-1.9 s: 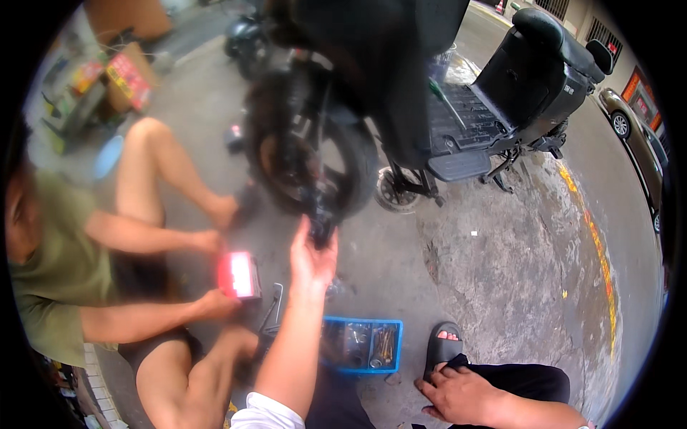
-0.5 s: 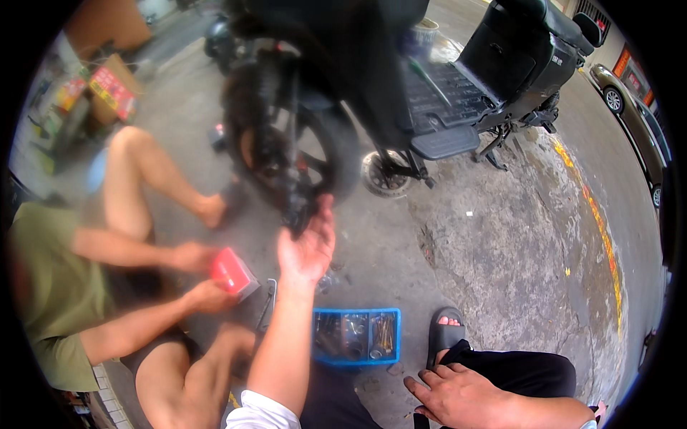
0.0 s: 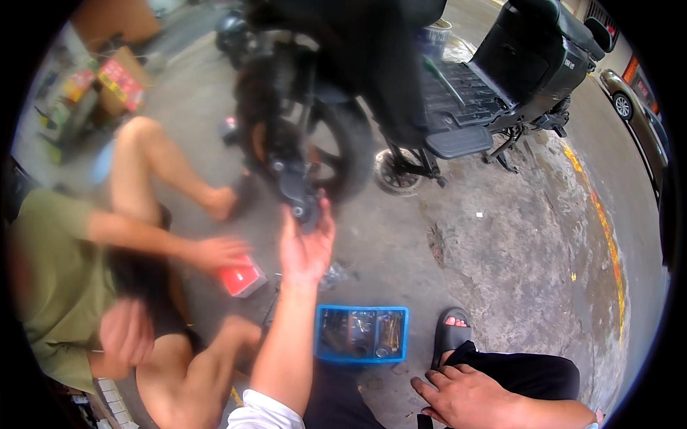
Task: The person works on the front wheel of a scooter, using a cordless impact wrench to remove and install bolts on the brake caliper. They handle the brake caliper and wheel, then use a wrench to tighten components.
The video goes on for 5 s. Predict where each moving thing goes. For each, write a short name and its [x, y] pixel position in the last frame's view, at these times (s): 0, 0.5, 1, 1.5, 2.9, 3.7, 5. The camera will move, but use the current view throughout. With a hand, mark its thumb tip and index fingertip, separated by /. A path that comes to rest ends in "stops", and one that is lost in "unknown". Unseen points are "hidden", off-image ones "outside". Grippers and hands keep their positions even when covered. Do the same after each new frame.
dark grey brake caliper: [297, 195] [308, 188] [306, 194] [305, 190] [313, 189] [315, 190] [319, 189]
left hand: [285, 206]/[308, 192] [325, 203]/[308, 190] [317, 201]/[304, 188] [299, 203]/[306, 191] [310, 203]/[306, 197] [309, 201]/[310, 196] [319, 208]/[315, 195]
right hand: [432, 409]/[422, 380] [432, 409]/[423, 381] [432, 418]/[422, 389] [433, 419]/[421, 390] stops

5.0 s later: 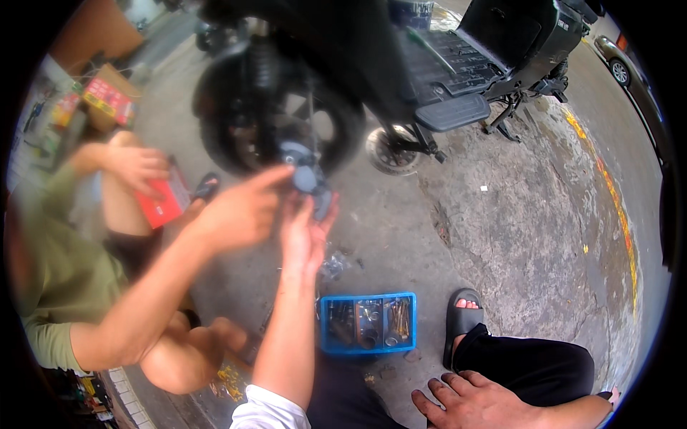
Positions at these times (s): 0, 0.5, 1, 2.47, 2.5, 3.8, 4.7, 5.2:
dark grey brake caliper: [306, 178] [308, 178] [312, 178] [331, 120] stops
long dark combination wrench: hidden hidden hidden hidden hidden hidden [276, 312] [329, 304]
left hand: [308, 198]/[304, 185] [312, 201]/[306, 186] [315, 201]/[310, 185] [327, 203]/[318, 189] [327, 215]/[317, 200] [319, 341]/[305, 335] [270, 335]/[268, 336] [285, 317]/[286, 319]
right hand: [442, 420]/[427, 393] [443, 420]/[427, 392] [445, 420]/[428, 393] [431, 424]/[413, 403] [430, 425]/[412, 404] [409, 386]/[398, 357] [387, 345]/[374, 333] [332, 303]/[325, 305]

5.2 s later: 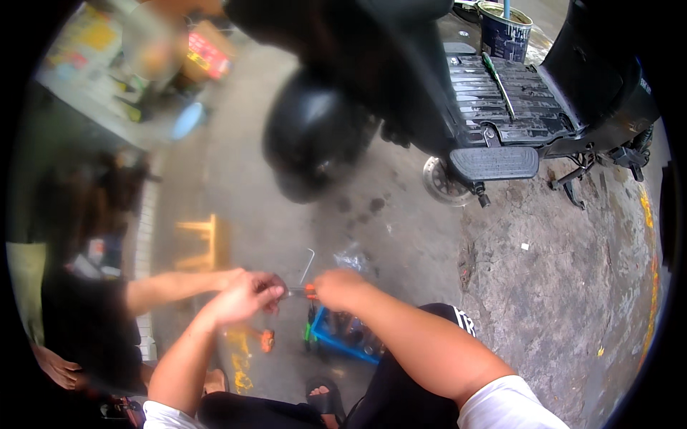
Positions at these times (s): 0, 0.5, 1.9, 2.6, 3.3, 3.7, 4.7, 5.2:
dark grey brake caliper: [395, 134] [395, 134] [385, 171] [367, 187] [357, 187] [359, 187] [362, 166] [356, 174]
scooter front wheel: [309, 166] [309, 166] [357, 129] [350, 128] [318, 142] stops
long dark combination wrench: [292, 292] hidden [380, 166] [365, 196] [350, 202] [359, 192] [412, 268] [410, 274]
left hand: [278, 288]/[281, 291] [302, 218]/[280, 209] [322, 143]/[321, 151] [329, 159]/[331, 165] [341, 187]/[352, 169] [351, 192]/[353, 170] [345, 180]/[350, 160] [339, 178]/[348, 160]
right hand: [327, 294]/[323, 293] [349, 293]/[354, 289] [368, 179]/[394, 167] [355, 193]/[377, 193] [348, 195]/[361, 197] [376, 200]/[381, 201] [422, 280]/[427, 277] [426, 279]/[431, 277]

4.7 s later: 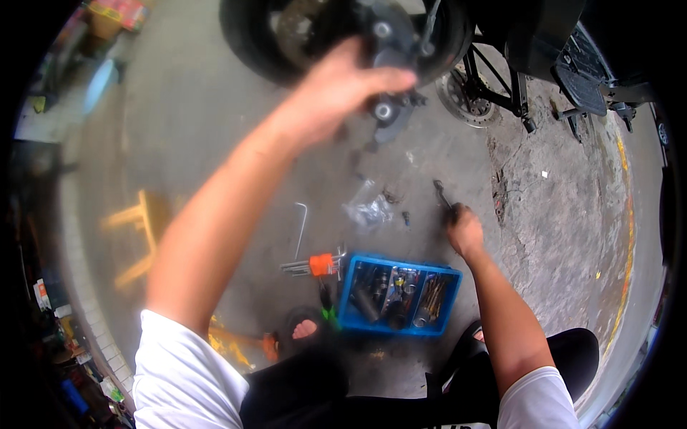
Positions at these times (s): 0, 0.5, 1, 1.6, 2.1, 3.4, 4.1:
dark grey brake caliper: [389, 66] [388, 81] [387, 86] [392, 83] [409, 60] hidden hidden
long dark combination wrench: [448, 207] [446, 216] [446, 215] [445, 217] [447, 215] [452, 231] hidden
left hand: [405, 78]/[385, 52] [409, 70]/[392, 49] [405, 69]/[391, 50] [394, 66]/[401, 64] [411, 68]/[406, 61] outside outside
right hand: [452, 219]/[455, 214] [456, 217]/[459, 213] [450, 207]/[453, 202] [452, 207]/[454, 204] [448, 204]/[448, 202] [523, 346]/[525, 335] [541, 400]/[536, 388]

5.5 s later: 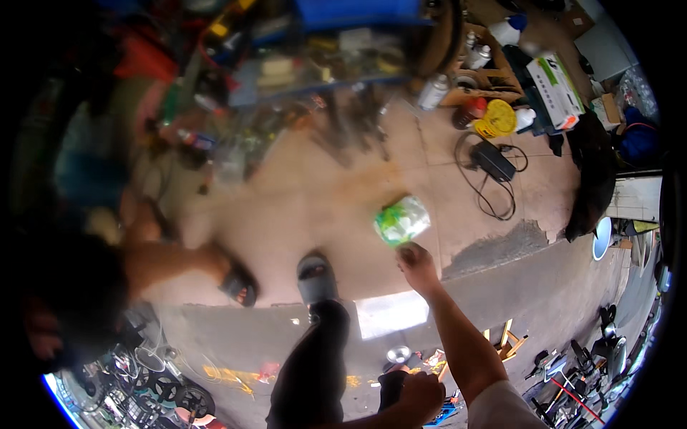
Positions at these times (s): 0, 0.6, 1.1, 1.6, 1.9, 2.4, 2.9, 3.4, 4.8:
slim steel wrench: [331, 148] [331, 148] [331, 170] [332, 191] [337, 215] [369, 266] [384, 289] [393, 293] hidden
left hand: [434, 393]/[428, 391] [280, 309]/[280, 311] [216, 271]/[215, 274] [332, 345]/[330, 348] [394, 376]/[391, 376] [415, 405]/[409, 402] [411, 407]/[412, 398] [409, 409]/[406, 403] outside
right hand: [397, 255]/[397, 252] [345, 188]/[352, 177] [343, 190]/[348, 189] [340, 218]/[342, 224] [345, 241]/[345, 246] [371, 291]/[370, 289] [382, 311]/[380, 308] [392, 308]/[390, 308] outside

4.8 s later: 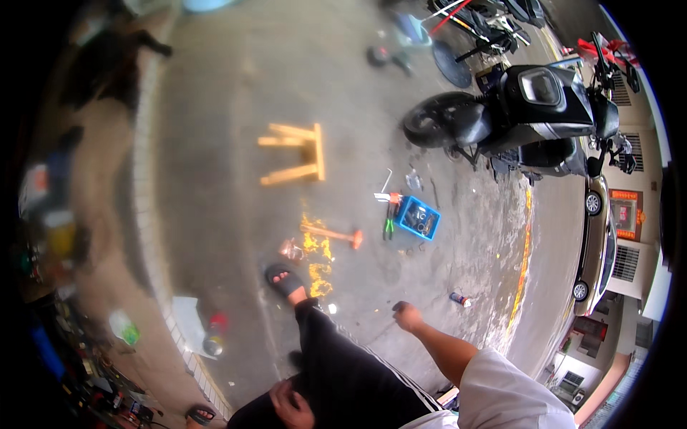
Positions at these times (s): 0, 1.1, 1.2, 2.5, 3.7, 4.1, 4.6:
left hand: [301, 391]/[288, 381] [474, 334]/[471, 324] [478, 319]/[475, 308] [396, 208]/[399, 204] [405, 223]/[400, 224] stops
right hand: [395, 313]/[392, 310] [444, 268]/[440, 263] [442, 269]/[439, 264] [419, 233]/[413, 229] [427, 235]/[426, 234] [424, 219]/[421, 218] [401, 212]/[401, 210]

